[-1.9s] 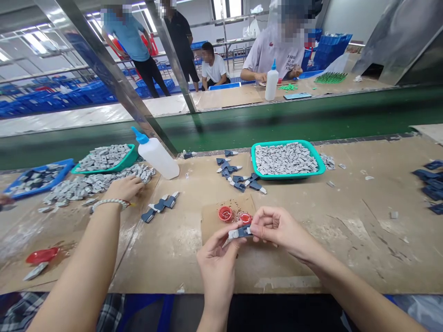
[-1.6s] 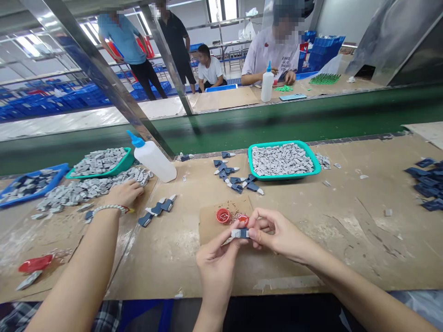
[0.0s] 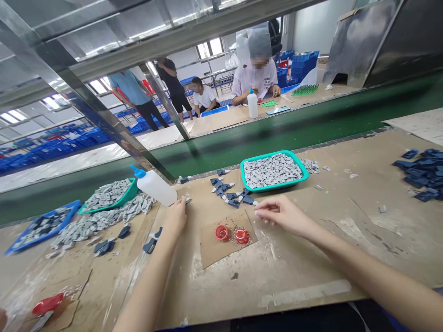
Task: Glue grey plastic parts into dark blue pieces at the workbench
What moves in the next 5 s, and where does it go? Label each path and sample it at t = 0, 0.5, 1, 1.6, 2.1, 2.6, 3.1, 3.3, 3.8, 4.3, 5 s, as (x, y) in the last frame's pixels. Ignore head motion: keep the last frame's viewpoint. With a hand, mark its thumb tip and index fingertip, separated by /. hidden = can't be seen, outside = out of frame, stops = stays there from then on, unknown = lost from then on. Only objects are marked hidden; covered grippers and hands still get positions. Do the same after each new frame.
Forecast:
dark blue piece with grey tip: hidden (225, 190) (195, 204) (227, 235) (235, 240) (207, 217) (190, 210) (188, 207) (182, 201) stops
dark blue piece with grey tip: hidden hidden hidden hidden hidden hidden hidden (214, 181) (214, 183) (221, 219) (209, 206)
small grey plastic part: (257, 211) (244, 233) (242, 232) (240, 235) (245, 243) hidden hidden hidden hidden hidden hidden
small grey plastic part: hidden hidden hidden hidden hidden hidden hidden hidden hidden (267, 199) (249, 223)
left hand: (180, 213)/(187, 198) (222, 196)/(228, 194) (193, 205)/(197, 198) (229, 240)/(226, 230) (242, 247)/(235, 228) (212, 223)/(204, 207) (188, 217)/(193, 208) (196, 203)/(199, 193) (213, 188)/(214, 184) (198, 202)/(200, 199) (206, 207)/(212, 205)
right hand: (257, 208)/(256, 210) (242, 233)/(246, 235) (241, 232)/(245, 234) (239, 235)/(242, 236) (241, 246)/(248, 236) (263, 175)/(263, 179) (256, 175)/(259, 174) (258, 175)/(260, 176) (270, 179)/(269, 183) (266, 201)/(269, 201) (250, 222)/(253, 225)

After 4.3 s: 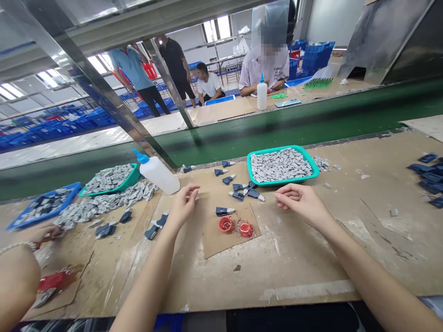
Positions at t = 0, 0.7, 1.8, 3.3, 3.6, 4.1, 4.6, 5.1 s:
dark blue piece with grey tip: (224, 210) (212, 196) (225, 234) (201, 186) (202, 180) (199, 183) (196, 186) (192, 190)
dark blue piece with grey tip: hidden (220, 170) (220, 170) (220, 170) (220, 170) (219, 168) (204, 172) (200, 223)
small grey plastic part: (276, 194) (256, 217) (252, 225) hidden hidden hidden hidden hidden
small grey plastic part: hidden hidden hidden hidden hidden hidden (281, 187) (247, 226)
left hand: (201, 191)/(204, 188) (210, 198)/(214, 195) (231, 239)/(217, 230) (209, 192)/(201, 177) (202, 189)/(204, 184) (218, 173)/(219, 166) (203, 174)/(210, 174) (202, 227)/(200, 219)
right hand: (274, 195)/(276, 196) (257, 215)/(259, 218) (255, 225)/(258, 228) (276, 163)/(272, 165) (265, 162)/(262, 158) (271, 157)/(269, 159) (285, 184)/(283, 190) (246, 225)/(252, 227)

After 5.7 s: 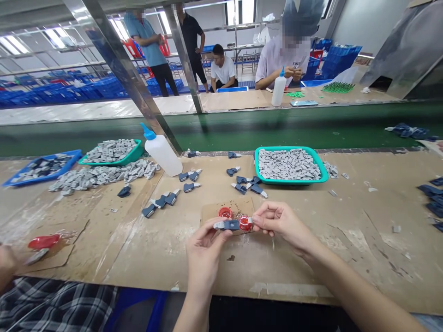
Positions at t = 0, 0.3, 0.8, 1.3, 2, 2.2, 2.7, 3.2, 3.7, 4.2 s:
dark blue piece with grey tip: (228, 225) (236, 225) (240, 227) (195, 183) hidden hidden hidden hidden hidden hidden
dark blue piece with grey tip: (233, 155) (233, 155) (233, 155) (233, 155) (233, 155) (233, 155) (233, 155) (206, 186) (204, 225) (238, 226)
small grey plastic part: hidden hidden hidden hidden hidden hidden hidden (255, 211) (244, 220) (253, 224)
left hand: (230, 230)/(226, 221) (239, 230)/(236, 220) (245, 235)/(240, 215) (200, 189)/(189, 168) (205, 163)/(204, 158) (207, 159)/(205, 154) (234, 156)/(237, 152) (205, 185)/(210, 179) (202, 229)/(198, 219) (240, 231)/(234, 221)
right hand: (251, 220)/(254, 221) (246, 223)/(250, 224) (244, 232)/(250, 226) (279, 159)/(276, 157) (273, 161)/(274, 162) (277, 153)/(277, 157) (280, 160)/(281, 164) (257, 209)/(257, 213) (244, 219)/(250, 221) (256, 222)/(259, 224)

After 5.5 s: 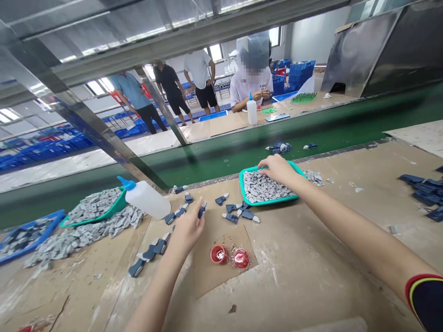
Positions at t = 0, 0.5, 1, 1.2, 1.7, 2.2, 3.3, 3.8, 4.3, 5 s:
dark blue piece with grey tip: (221, 199) (221, 198) (200, 203) (192, 226) (190, 281) hidden (177, 241) hidden hidden hidden
bunch of dark blue pieces: (279, 148) (279, 148) (279, 148) (279, 148) (279, 148) (279, 148) (279, 148) (279, 148) (217, 156) (219, 184)
small grey plastic part: hidden hidden (271, 225) (258, 245) (238, 261) (236, 266) hidden hidden hidden hidden
left hand: (203, 215)/(201, 199) (218, 200)/(217, 195) (196, 204)/(202, 200) (189, 226)/(197, 219) (193, 282)/(188, 271) unknown
right hand: (262, 171)/(261, 169) (269, 172)/(263, 172) (269, 227)/(275, 229) (258, 245)/(264, 247) (235, 260)/(244, 263) (235, 263)/(244, 266) (270, 189)/(269, 188) (264, 175)/(264, 179) (229, 163)/(230, 163) (255, 158)/(253, 164)

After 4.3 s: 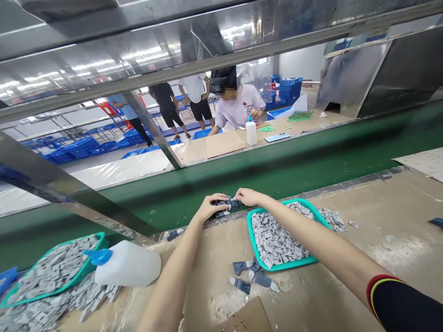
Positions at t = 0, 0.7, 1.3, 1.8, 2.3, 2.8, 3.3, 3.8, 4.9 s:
dark blue piece with grey tip: hidden hidden hidden hidden (283, 303) (276, 281) outside outside outside
teal tray of small grey parts: (289, 234) (289, 234) (300, 225) (329, 253) (370, 309) stops
bunch of dark blue pieces: (226, 207) (233, 250) stops
left hand: (228, 206)/(229, 201) (246, 223)/(245, 224) (270, 218)/(267, 217) (315, 286)/(320, 287) (283, 302)/(282, 290) (278, 294)/(282, 283) outside outside outside
right hand: (235, 200)/(236, 198) (277, 214)/(273, 218) outside outside outside outside outside outside outside

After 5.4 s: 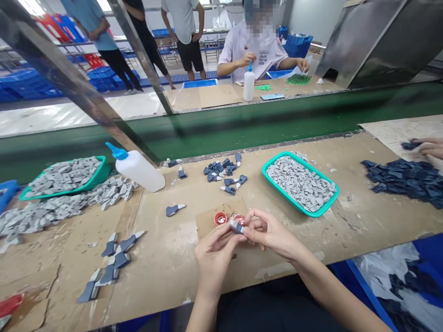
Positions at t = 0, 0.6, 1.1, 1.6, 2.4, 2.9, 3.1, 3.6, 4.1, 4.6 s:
dark blue piece with grey tip: (237, 227) (172, 220) (173, 214) stops
dark blue piece with grey tip: (228, 190) (228, 190) (230, 188) (210, 195) (204, 233) (226, 228) (231, 227) (239, 226) (171, 221) (163, 229)
small grey plastic part: hidden hidden hidden (261, 212) (238, 223) (245, 222) (241, 225) hidden hidden hidden
left hand: (244, 237)/(236, 223) (178, 224)/(153, 207) (237, 182)/(224, 185) (211, 197)/(205, 188) (203, 237)/(195, 225) (227, 232)/(221, 223) (234, 231)/(229, 222) (243, 236)/(234, 220) (178, 226)/(167, 212) (223, 184)/(223, 176)
right hand: (241, 230)/(245, 227) (285, 181)/(288, 181) (292, 181)/(294, 183) (262, 213)/(261, 213) (238, 223)/(244, 225) (247, 220)/(251, 223) (242, 224)/(247, 227) (243, 227)/(247, 227) (286, 174)/(287, 172) (292, 173)/(291, 176)

